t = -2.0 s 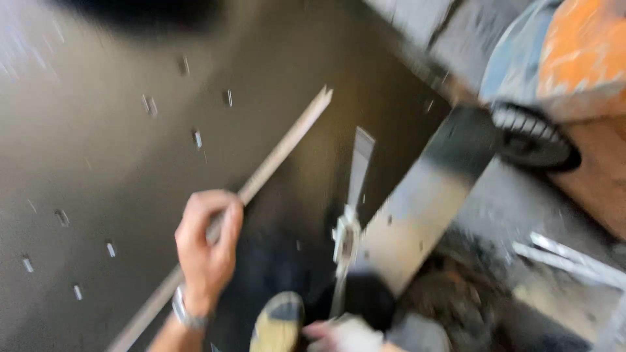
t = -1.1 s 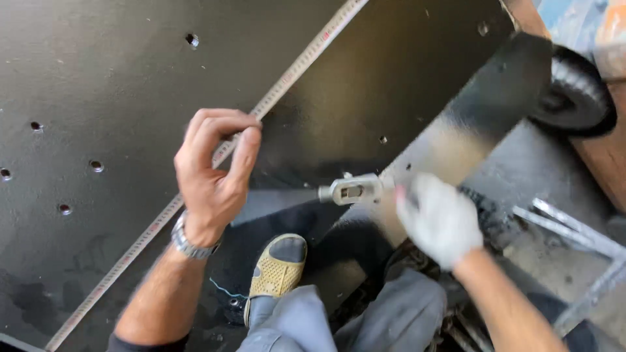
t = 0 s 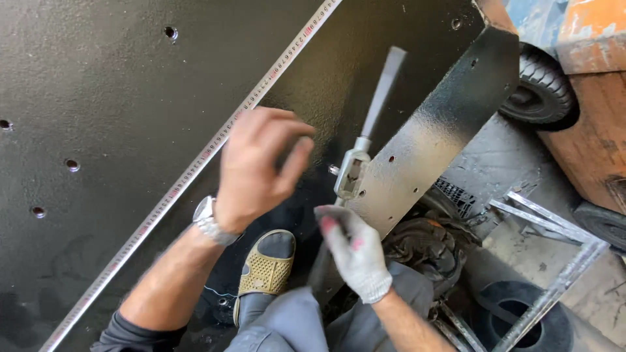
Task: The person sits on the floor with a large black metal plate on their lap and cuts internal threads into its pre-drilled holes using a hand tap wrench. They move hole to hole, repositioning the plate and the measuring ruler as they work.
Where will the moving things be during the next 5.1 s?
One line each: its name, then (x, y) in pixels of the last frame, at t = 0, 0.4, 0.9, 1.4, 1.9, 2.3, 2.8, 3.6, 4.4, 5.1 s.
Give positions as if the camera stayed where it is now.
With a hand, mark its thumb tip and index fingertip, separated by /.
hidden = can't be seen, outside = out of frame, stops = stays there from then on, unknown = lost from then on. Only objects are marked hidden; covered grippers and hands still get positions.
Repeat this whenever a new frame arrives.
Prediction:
silver T-handle tap wrench: (351, 174) (350, 174) (409, 167) (410, 145) (414, 169) (423, 177) (414, 176) (413, 178) (414, 193) (417, 160)
left hand: (301, 146)/(306, 131) (324, 159)/(331, 155) (367, 254)/(368, 210) (356, 258)/(354, 246) (378, 290)/(370, 278) (367, 284)/(360, 272) (375, 262)/(371, 249) (383, 229)/(388, 226) (345, 236)/(359, 239) (374, 246)/(371, 246)
right hand: (325, 222)/(322, 211) (359, 201)/(351, 203) (384, 161)/(394, 157) (397, 162)/(409, 136) (411, 178)/(401, 155) (422, 189)/(406, 155) (389, 186)/(390, 163) (408, 181)/(405, 169) (411, 194)/(391, 172) (405, 143)/(411, 143)

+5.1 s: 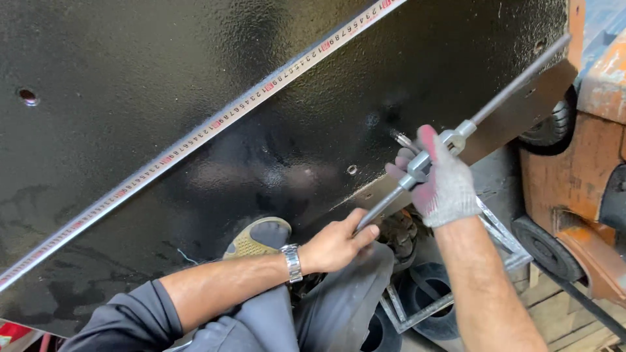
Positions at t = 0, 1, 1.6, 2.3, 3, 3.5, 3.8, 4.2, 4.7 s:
silver T-handle tap wrench: (435, 154) hidden (417, 171) (411, 163) (411, 152) (396, 158) (399, 154) (404, 149) (404, 146)
left hand: (374, 229)/(368, 227) (249, 117)/(248, 101) (232, 108)/(229, 76) (208, 106)/(201, 79) (202, 109)/(196, 78) (193, 97)/(186, 69) (196, 94)/(191, 67) (197, 96)/(193, 66) (203, 88)/(199, 60)

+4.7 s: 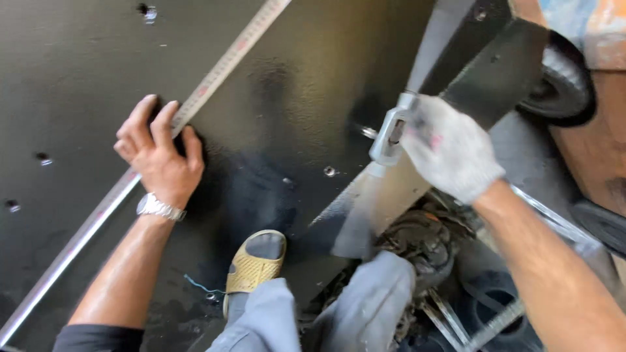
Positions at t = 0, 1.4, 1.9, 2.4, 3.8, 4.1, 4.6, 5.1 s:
silver T-handle tap wrench: (391, 136) (425, 204) (449, 209) (443, 201) (425, 205) (427, 195) (442, 193) (428, 196)
left hand: (184, 132)/(170, 109) outside unknown
right hand: (409, 135)/(416, 125) (415, 208)/(399, 177) (429, 214)/(436, 200) (435, 207)/(436, 189) (412, 210)/(406, 180) (407, 199)/(399, 183) (446, 198)/(474, 176) (417, 198)/(402, 171)

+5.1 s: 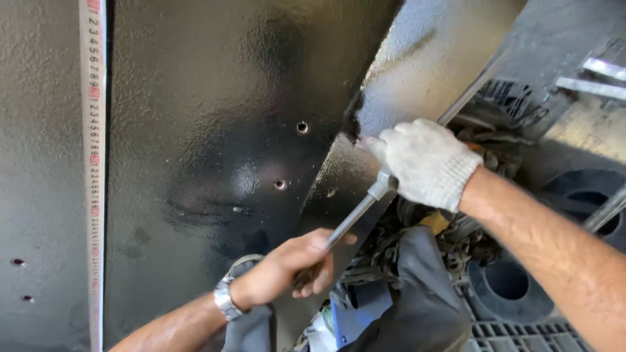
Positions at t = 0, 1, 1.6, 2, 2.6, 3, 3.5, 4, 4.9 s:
silver T-handle tap wrench: (401, 168) (402, 179) (391, 168) (405, 179) (400, 246) (404, 250) (426, 248) (424, 245) (408, 227)
left hand: (320, 235)/(347, 247) (337, 239)/(347, 259) (302, 211)/(338, 234) (327, 230)/(333, 225) (352, 243)/(361, 227) (340, 236)/(352, 220) (401, 224)/(399, 196) (428, 203)/(419, 165) (367, 257)/(364, 248)
right hand: (394, 170)/(374, 141) (393, 192)/(415, 141) (374, 183)/(383, 164) (384, 182)/(378, 178) (385, 251)/(364, 234) (395, 257)/(377, 241) (420, 252)/(393, 237) (412, 249)/(396, 236) (385, 229)/(385, 198)

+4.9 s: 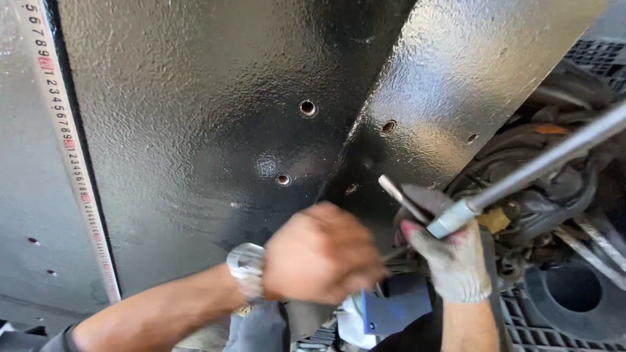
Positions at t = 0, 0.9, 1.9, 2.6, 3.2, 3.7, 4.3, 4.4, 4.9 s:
silver T-handle tap wrench: (435, 233) (398, 180) (405, 186) (408, 181) (423, 172) (415, 163) (403, 189) (420, 173) (416, 138)
left hand: (369, 274)/(366, 262) (213, 122)/(202, 106) (333, 252)/(336, 223) (315, 259)/(315, 242) (210, 85)/(183, 48) (204, 81)/(185, 45) (204, 81)/(186, 45) (202, 76)/(183, 39) (198, 67)/(180, 33)
right hand: (405, 233)/(410, 193) (390, 186)/(389, 130) (406, 201)/(392, 145) (477, 155)/(507, 149) (313, 179)/(258, 184) (526, 61)/(534, 91) outside outside (447, 177)/(414, 199)

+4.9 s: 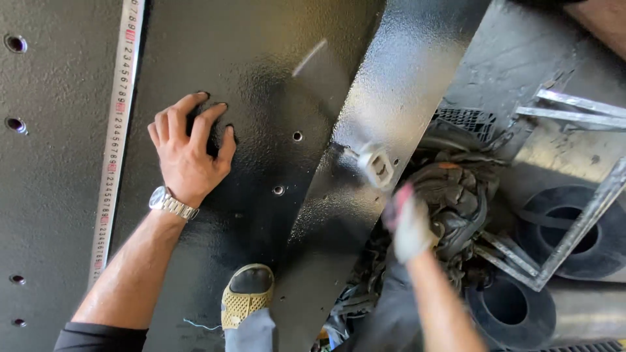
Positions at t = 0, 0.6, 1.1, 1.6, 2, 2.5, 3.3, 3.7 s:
silver T-handle tap wrench: (377, 165) (365, 179) (373, 160) (379, 163) (371, 177) (365, 167) (369, 154) (361, 160)
left hand: (226, 129)/(219, 108) (225, 127)/(218, 107) (220, 120)/(213, 101) (215, 117)/(207, 101) (209, 117)/(203, 100) (214, 122)/(205, 106) (210, 115)/(205, 100) (214, 116)/(207, 101)
right hand: (404, 187)/(386, 211) (423, 31)/(381, 15) (438, 125)/(440, 142) (283, 136)/(265, 153) (308, 112)/(282, 161) (413, 81)/(424, 78) (353, 224)/(336, 196) (347, 198)/(343, 197)

